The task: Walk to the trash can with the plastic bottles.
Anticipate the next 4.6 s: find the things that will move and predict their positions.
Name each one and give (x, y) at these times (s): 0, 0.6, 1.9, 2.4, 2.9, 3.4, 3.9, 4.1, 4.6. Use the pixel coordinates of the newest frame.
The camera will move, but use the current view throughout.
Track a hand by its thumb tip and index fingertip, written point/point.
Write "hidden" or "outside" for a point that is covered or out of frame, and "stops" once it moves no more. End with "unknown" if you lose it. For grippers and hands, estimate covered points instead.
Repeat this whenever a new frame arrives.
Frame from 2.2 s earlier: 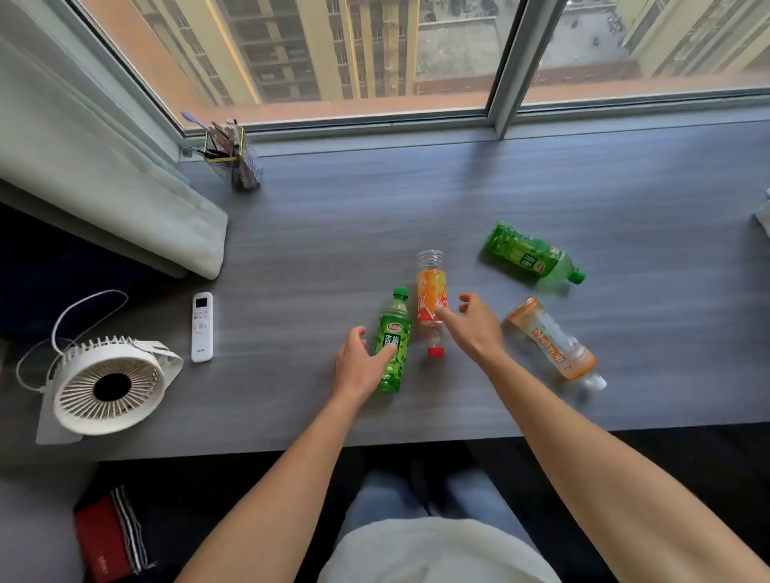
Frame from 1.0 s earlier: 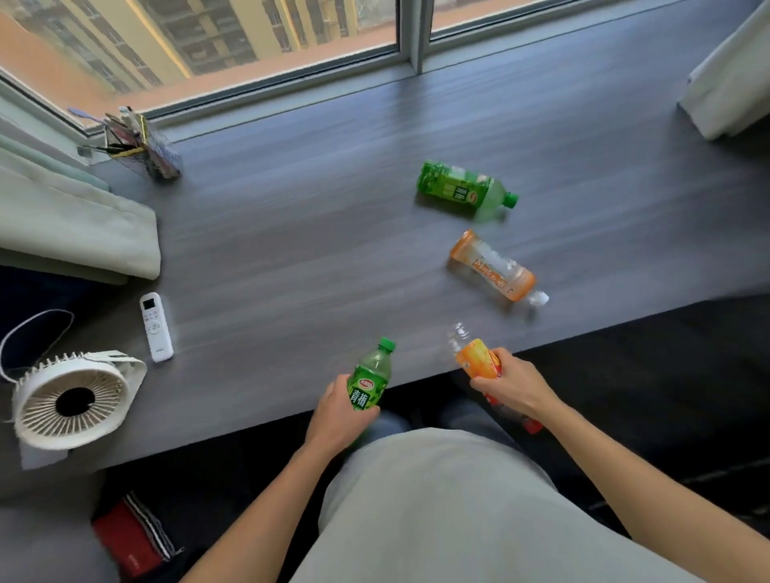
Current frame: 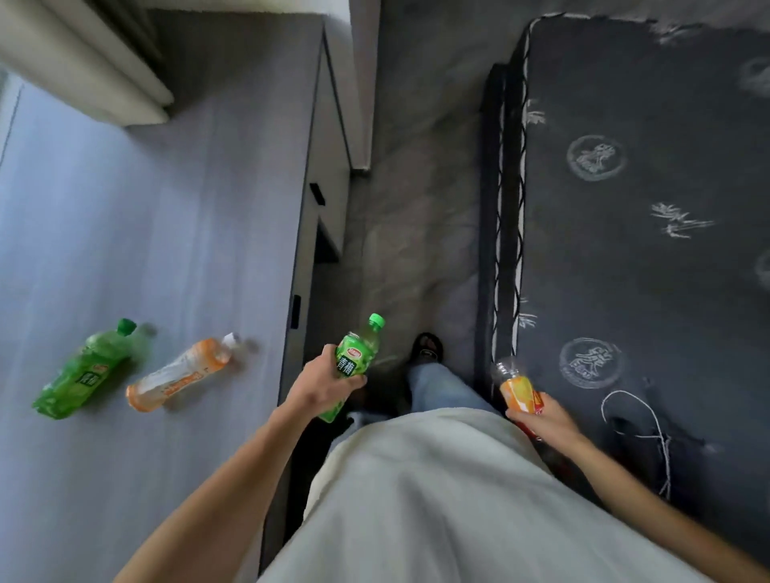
green bottle with dark-lettered plum label: (350, 364) (333, 291) (391, 28) outside outside outside outside outside outside
clear bottle with yellow-orange label and red cap: (527, 406) (518, 202) outside outside outside outside outside outside outside
left hand: (365, 381)/(342, 362) (348, 301)/(323, 296) (407, 30)/(381, 38) outside outside outside outside outside outside
right hand: (507, 419)/(519, 410) (495, 219)/(505, 220) outside outside outside outside outside outside outside

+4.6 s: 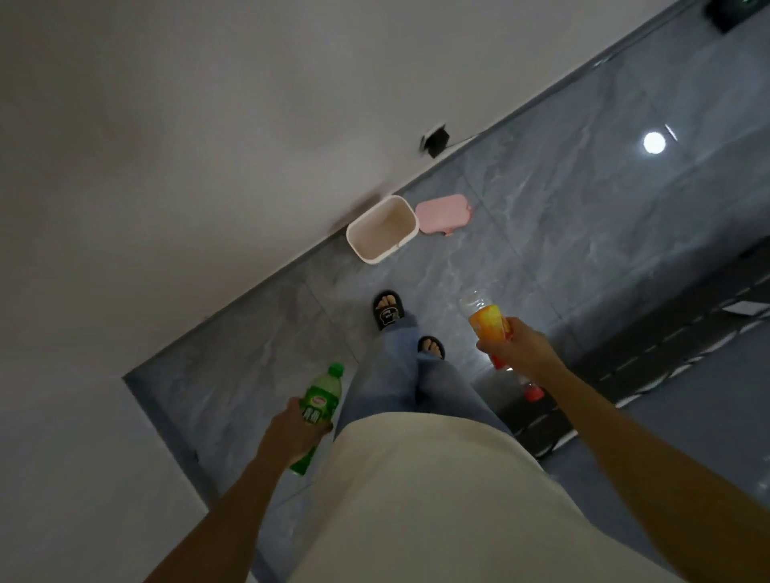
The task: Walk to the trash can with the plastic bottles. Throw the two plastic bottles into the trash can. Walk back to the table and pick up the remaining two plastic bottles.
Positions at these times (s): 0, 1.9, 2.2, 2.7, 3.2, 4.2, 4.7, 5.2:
green bottle with dark-lettered plum label: (315, 414) (364, 243) (378, 229) (387, 240) (385, 243) (385, 243) (385, 243) hidden
clear bottle with yellow-orange label and red cap: (497, 340) hidden (382, 234) (382, 234) (382, 234) (382, 234) (382, 234) hidden
left hand: (332, 428)/(304, 409) (376, 246)/(359, 237) (394, 230)/(374, 223) (392, 248)/(382, 234) (383, 246)/(382, 242) (352, 353)/(352, 353) (411, 463)/(426, 461) (449, 543)/(454, 531)

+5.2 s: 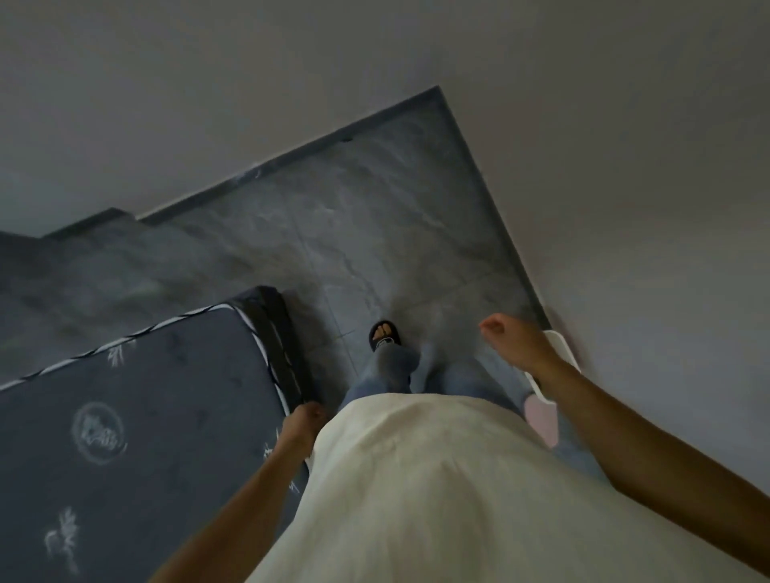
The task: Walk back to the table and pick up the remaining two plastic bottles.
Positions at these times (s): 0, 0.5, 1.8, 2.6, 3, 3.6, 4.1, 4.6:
left hand: (325, 418)/(331, 423) (290, 285)/(298, 289) (93, 257)/(105, 254) (52, 298)/(67, 297) outside outside outside outside
right hand: (484, 332)/(484, 333) (474, 274)/(474, 284) (189, 107)/(206, 110) outside outside outside outside outside

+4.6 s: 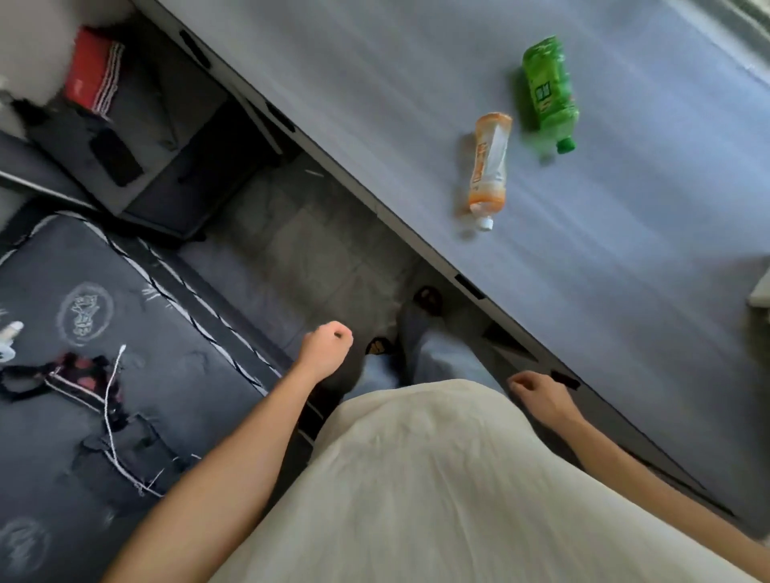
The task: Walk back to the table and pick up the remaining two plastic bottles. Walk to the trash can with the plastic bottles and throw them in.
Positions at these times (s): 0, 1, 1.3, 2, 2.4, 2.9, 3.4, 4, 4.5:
green tea bottle with leafy label: (550, 93) (550, 93) (550, 94) (545, 300) (490, 387) (369, 495) (439, 582) outside outside
pale orange bottle with white cap: (488, 168) (488, 168) (482, 169) (411, 208) (384, 229) (487, 330) (514, 380) (650, 525) outside
left hand: (345, 338)/(352, 346) (521, 153)/(468, 144) (503, 165)/(475, 159) (426, 222)/(416, 207) (387, 248)/(396, 235) (473, 344)/(492, 335) (502, 392)/(516, 377) (630, 537)/(642, 521) outside
right hand: (513, 385)/(508, 385) (536, 81)/(577, 63) (532, 95)/(562, 92) (528, 289)/(546, 287) (484, 366)/(503, 378) (380, 472)/(382, 488) (456, 568)/(449, 576) outside outside

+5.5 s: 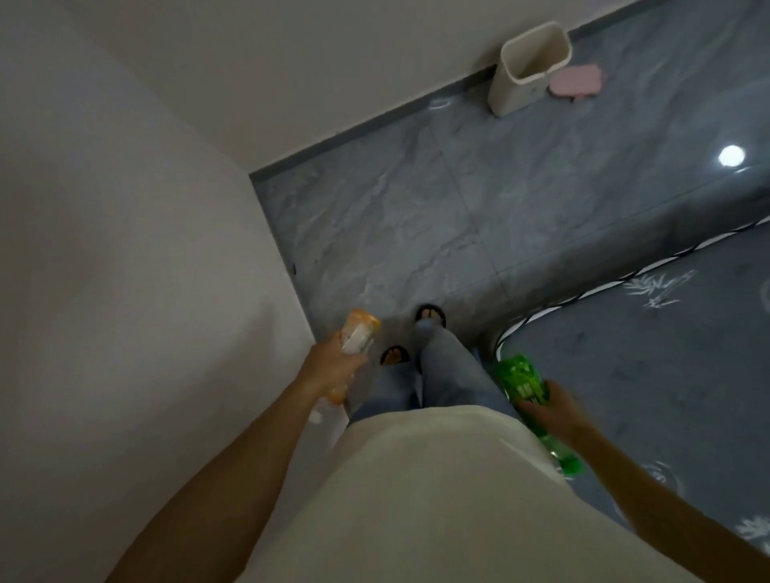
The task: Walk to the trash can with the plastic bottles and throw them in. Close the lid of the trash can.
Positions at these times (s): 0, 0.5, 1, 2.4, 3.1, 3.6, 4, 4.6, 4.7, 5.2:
green tea bottle with leafy label: (535, 410) (573, 332) (609, 157) (608, 19) (526, 73) (510, 75) stops
pale orange bottle with white cap: (345, 358) (395, 244) (403, 161) (543, 33) (521, 44) (538, 40) (534, 62) (529, 75) stops
left hand: (366, 357)/(350, 343) (416, 244)/(403, 233) (435, 144)/(416, 161) (559, 29)/(543, 25) (530, 47)/(517, 37) (546, 44)/(534, 29) (541, 66)/(535, 55) (568, 37)/(570, 32) (590, 41)/(593, 35) (564, 98)/(566, 95)
right hand: (515, 405)/(534, 399) (559, 312)/(575, 318) (601, 123)/(615, 135) (610, 3)/(615, 1) (522, 69)/(516, 55) (549, 58)/(544, 58) (554, 76)/(546, 70) (580, 58)/(574, 49) (596, 67)/(591, 56) (583, 99)/(582, 93)

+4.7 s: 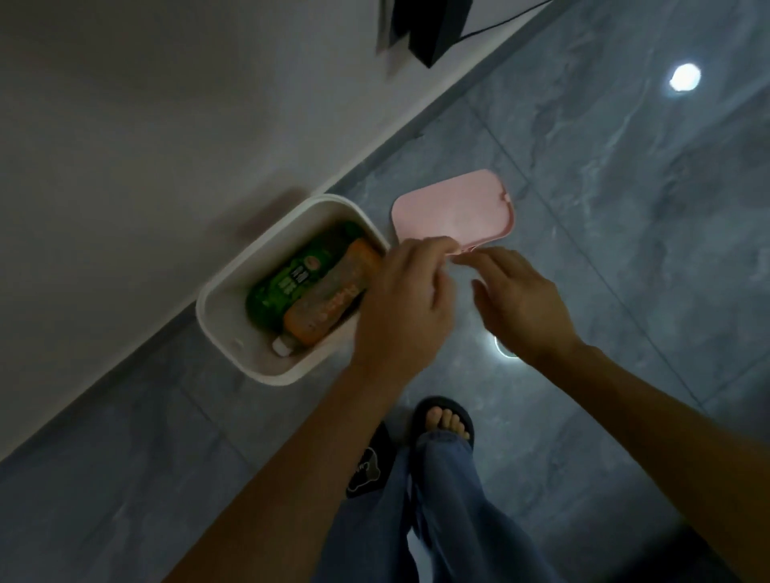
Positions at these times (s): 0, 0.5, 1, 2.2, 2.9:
pink trash can lid: (452, 212) (452, 217) (479, 275) (287, 285) (296, 283)
left hand: (441, 267)/(447, 243) (440, 266)/(443, 255) (455, 326)/(466, 309) (311, 352)/(314, 293) (314, 357)/(320, 298)
right hand: (483, 286)/(463, 257) (480, 264)/(476, 247) (506, 337)/(501, 307) (331, 335)/(327, 326) (327, 342)/(336, 344)

